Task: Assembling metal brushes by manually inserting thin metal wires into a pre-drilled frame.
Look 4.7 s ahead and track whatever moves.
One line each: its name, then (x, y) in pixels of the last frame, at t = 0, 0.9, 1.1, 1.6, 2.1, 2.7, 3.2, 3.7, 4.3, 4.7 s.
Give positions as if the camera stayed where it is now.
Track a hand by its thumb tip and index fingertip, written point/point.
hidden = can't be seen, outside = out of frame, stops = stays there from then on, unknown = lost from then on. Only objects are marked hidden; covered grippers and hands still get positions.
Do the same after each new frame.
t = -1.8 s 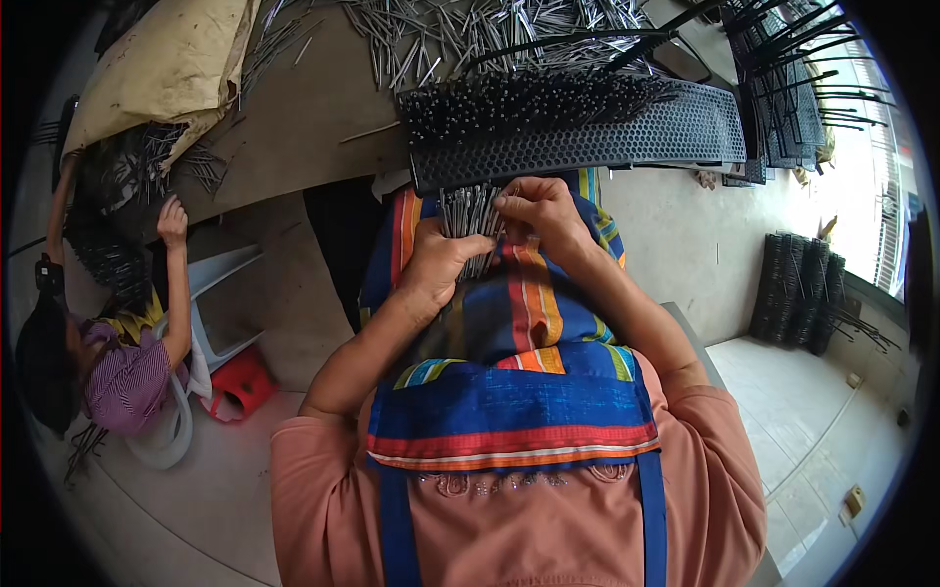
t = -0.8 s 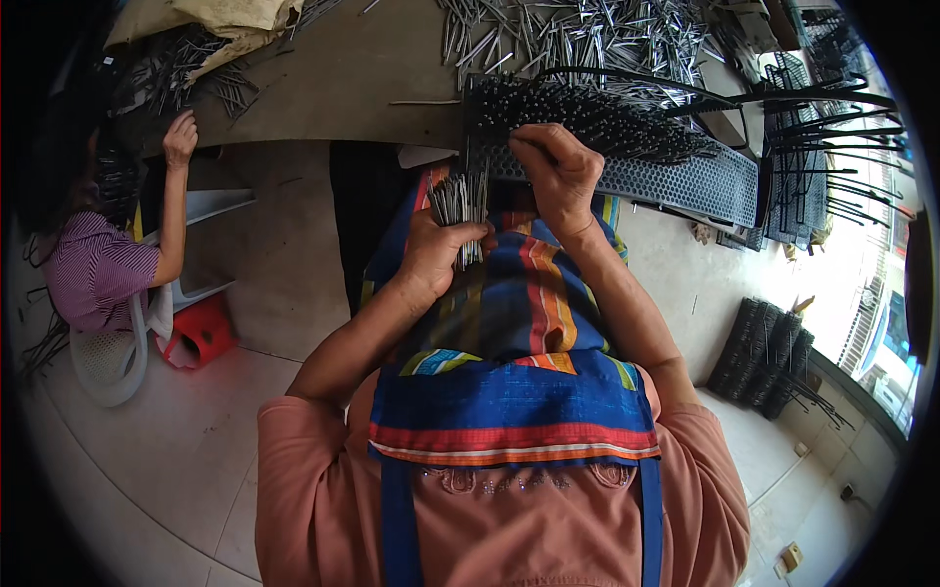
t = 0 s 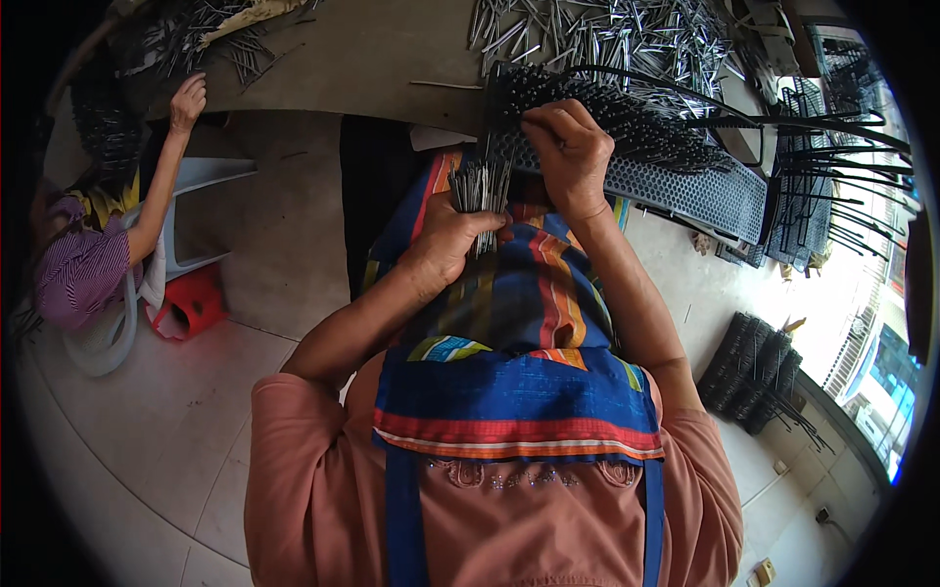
bundle of thin metal wires: (479, 198) (479, 195) (477, 193) (475, 191) (482, 192) (501, 186) (494, 190) stops
left hand: (505, 219)/(504, 204) (501, 213)/(500, 199) (499, 212)/(498, 197) (496, 211)/(495, 196) (502, 212)/(501, 195) (524, 208)/(532, 189) (519, 207)/(517, 194) (519, 207)/(518, 190) (512, 206)/(512, 188) (521, 205)/(521, 185)
right hand: (533, 124)/(533, 112) (554, 135)/(544, 108) (548, 127)/(539, 104) (565, 136)/(559, 120) (545, 126)/(548, 120) (535, 174)/(537, 181) (565, 132)/(567, 125) (550, 135)/(552, 125) (556, 141)/(558, 135) (551, 171)/(549, 172)

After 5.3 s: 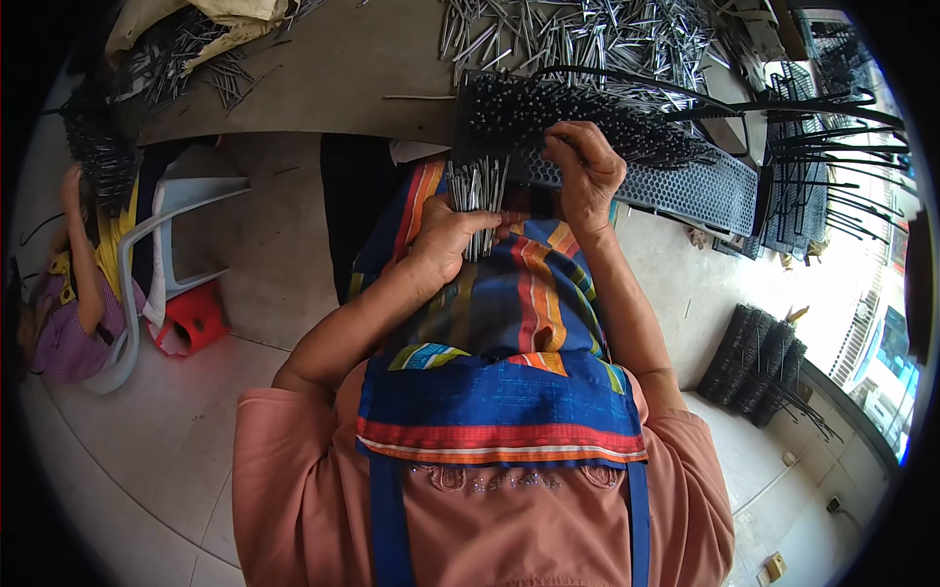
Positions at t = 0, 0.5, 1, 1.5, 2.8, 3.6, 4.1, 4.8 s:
bundle of thin metal wires: (477, 195) (480, 194) (481, 189) (479, 191) (480, 206) (449, 203) (445, 202) (441, 195)
left hand: (500, 216)/(504, 202) (496, 215)/(501, 199) (499, 215)/(504, 196) (499, 214)/(501, 195) (498, 228)/(502, 205) (467, 221)/(469, 208) (467, 217)/(469, 205) (463, 213)/(463, 196)
right hand: (553, 141)/(551, 133) (553, 139)/(548, 129) (554, 138)/(551, 130) (534, 145)/(534, 137) (510, 195)/(514, 199) (505, 136)/(510, 133) (487, 134)/(490, 128) (487, 137)/(488, 127)

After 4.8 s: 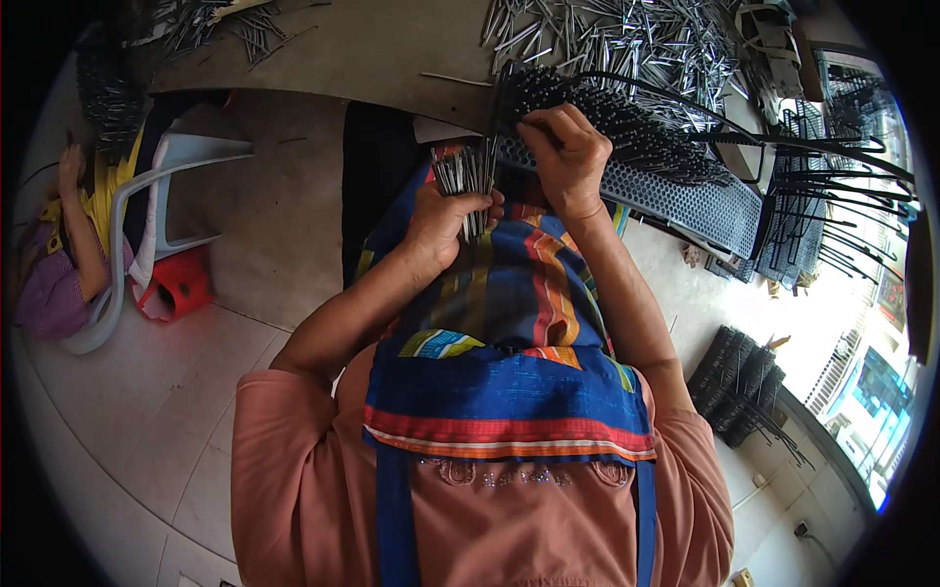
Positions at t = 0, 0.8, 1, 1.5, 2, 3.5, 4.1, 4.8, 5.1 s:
bundle of thin metal wires: (468, 179) (471, 180) (471, 180) (482, 190) (484, 186) (502, 187) (513, 188) stops
left hand: (489, 200)/(490, 183) (488, 198)/(491, 182) (493, 200)/(494, 181) (503, 205)/(505, 193) (504, 205)/(507, 190) (519, 208)/(527, 194) (538, 210)/(544, 193) stops
right hand: (527, 128)/(529, 118) (532, 133)/(535, 125) (537, 139)/(540, 132) (578, 137)/(576, 133) (557, 145)/(559, 135) (565, 145)/(565, 135) (570, 175)/(572, 183) (598, 152)/(600, 145) (592, 151)/(599, 143)

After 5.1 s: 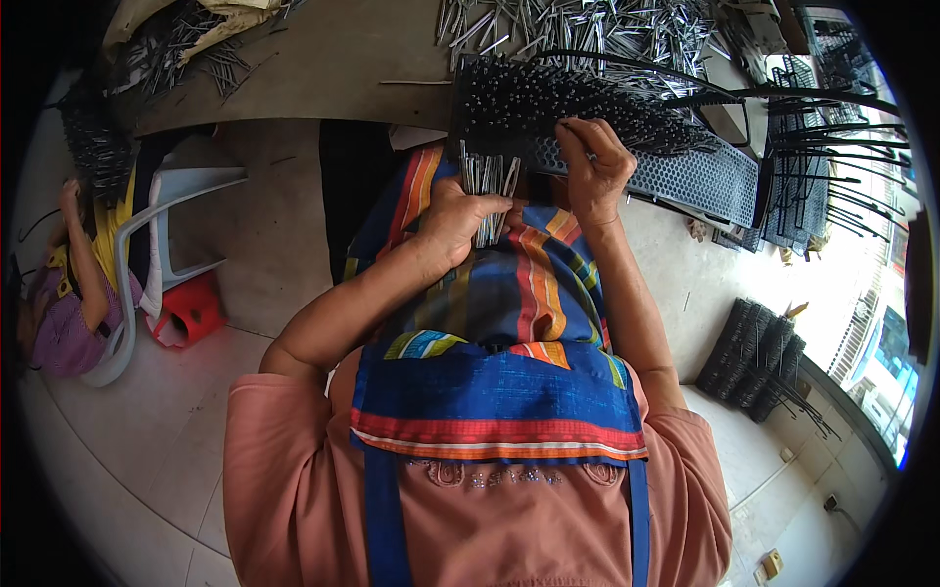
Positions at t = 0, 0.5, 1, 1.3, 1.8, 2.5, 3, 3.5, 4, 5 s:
bundle of thin metal wires: (489, 185) (505, 183) (506, 199) (503, 193) (509, 181) (514, 188) (516, 201) (512, 192) (517, 189) (524, 184)
left hand: (510, 202)/(515, 188) (534, 197)/(537, 182) (517, 219)/(527, 204) (520, 212)/(527, 201) (533, 196)/(536, 186) (536, 200)/(539, 191) (525, 224)/(534, 209) (526, 214)/(534, 199) (532, 210)/(541, 194) (539, 205)/(547, 190)
right hand: (559, 133)/(565, 124) (537, 175)/(540, 175) (595, 133)/(594, 129) (581, 137)/(581, 129) (567, 157)/(572, 153) (575, 167)/(570, 166) (626, 139)/(624, 135) (617, 142)/(617, 134) (610, 149)/(614, 140) (591, 177)/(592, 163)

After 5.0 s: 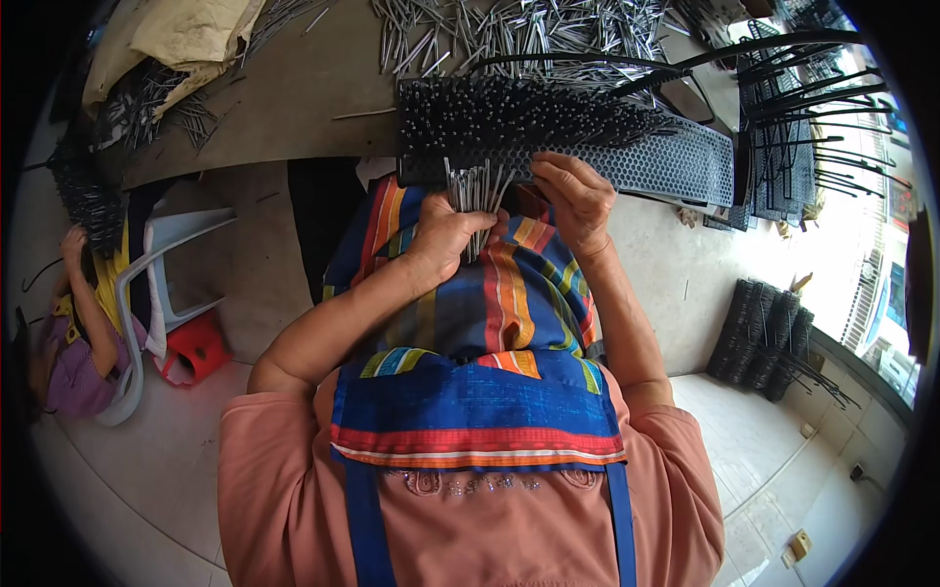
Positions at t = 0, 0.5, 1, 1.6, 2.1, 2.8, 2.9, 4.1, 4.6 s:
bundle of thin metal wires: (476, 198) (473, 196) (475, 197) (470, 199) (468, 199) (466, 211) (469, 214) (455, 201) (440, 203)
left hand: (494, 217)/(499, 201) (491, 216)/(497, 200) (491, 218)/(497, 200) (489, 219)/(496, 200) (487, 216)/(491, 201) (481, 229)/(486, 218) (480, 230)/(486, 219) (475, 219)/(480, 206) (464, 212)/(467, 197)
right hand: (541, 181)/(538, 167) (555, 171)/(552, 159) (538, 186)/(532, 175) (545, 143)/(544, 134) (546, 147)/(549, 128) (562, 143)/(558, 138) (560, 144)/(557, 138) (537, 152)/(539, 144) (502, 169)/(501, 175)

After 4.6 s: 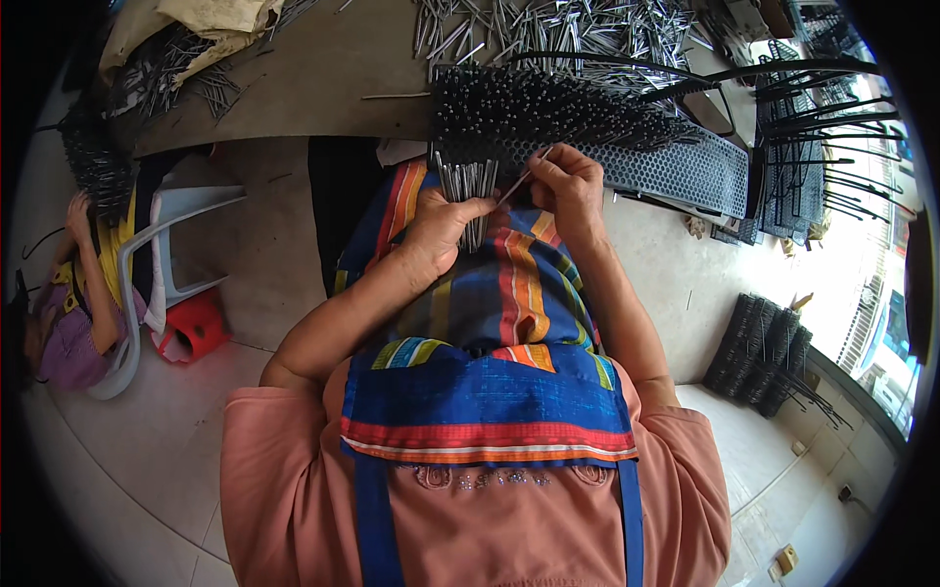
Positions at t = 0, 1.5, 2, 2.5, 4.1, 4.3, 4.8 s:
bundle of thin metal wires: (468, 189) (443, 191) (440, 202) (427, 195) (442, 197) stops
left hand: (492, 201)/(496, 186) (465, 201)/(471, 195) (453, 213)/(458, 205) (446, 207)/(449, 201) (467, 202)/(470, 189) (462, 203)/(467, 192) (462, 210)/(469, 198)
right hand: (534, 161)/(532, 167) (462, 178)/(463, 180) (488, 136)/(488, 130) (466, 138)/(465, 131) (476, 173)/(479, 169) (517, 140)/(515, 143) (507, 138)/(508, 131)

